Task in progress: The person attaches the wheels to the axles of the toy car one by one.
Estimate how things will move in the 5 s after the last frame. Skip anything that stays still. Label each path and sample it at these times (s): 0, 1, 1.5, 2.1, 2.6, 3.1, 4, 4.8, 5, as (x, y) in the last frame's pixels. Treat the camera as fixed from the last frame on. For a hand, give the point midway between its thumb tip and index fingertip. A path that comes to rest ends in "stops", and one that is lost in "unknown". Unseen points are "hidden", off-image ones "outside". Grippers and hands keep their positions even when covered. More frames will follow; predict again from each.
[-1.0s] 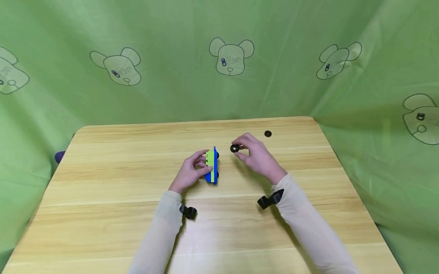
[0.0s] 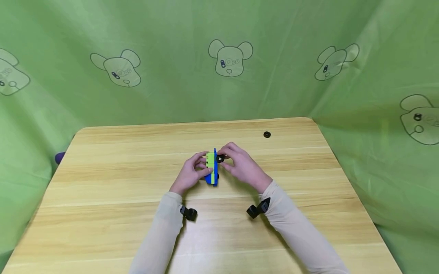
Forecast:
black toy wheel: (220, 158) (215, 159) (214, 159) (213, 159) (213, 158) (214, 157) stops
right hand: (229, 159) (225, 159) (226, 156) (226, 157) (225, 157) (226, 154) (241, 148) (269, 136) (272, 134)

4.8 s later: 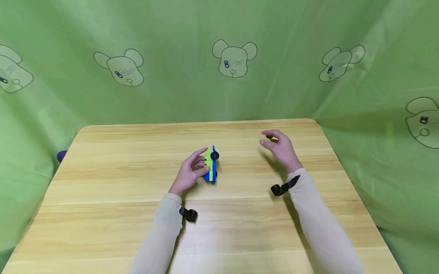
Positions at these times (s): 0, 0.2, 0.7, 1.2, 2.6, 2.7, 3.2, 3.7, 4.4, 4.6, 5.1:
black toy wheel: (269, 135) (269, 135) (269, 135) (270, 135) (265, 142) (264, 142) (256, 145) (251, 149) (238, 158) (235, 162) (226, 170)
right hand: (272, 137) (275, 135) (279, 134) (279, 135) (275, 142) (274, 143) (267, 145) (261, 149) (250, 159) (246, 162) (237, 171)

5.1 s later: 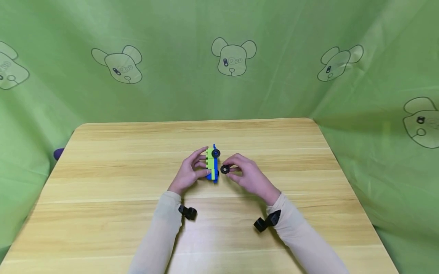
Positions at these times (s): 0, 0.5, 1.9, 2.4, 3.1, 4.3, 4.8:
black toy wheel: (225, 169) (221, 174) (217, 175) stops

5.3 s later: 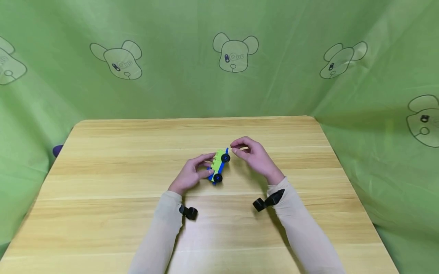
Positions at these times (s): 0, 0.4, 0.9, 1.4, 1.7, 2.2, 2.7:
green and blue toy car: (219, 167) (220, 171) (221, 172) (221, 164) (221, 159) (220, 155) (218, 150)
black toy wheel: (226, 158) (228, 163) (231, 168) (233, 163) (234, 160) (232, 159) (229, 155)
black toy wheel: (217, 178) (219, 182) (217, 184) (215, 175) (214, 169) (211, 163) (208, 157)
left hand: (225, 162) (227, 166) (228, 169) (223, 163) (219, 159) (216, 157) (215, 150)
right hand: (242, 148) (236, 152) (237, 157) (241, 152) (244, 150) (245, 148) (243, 145)

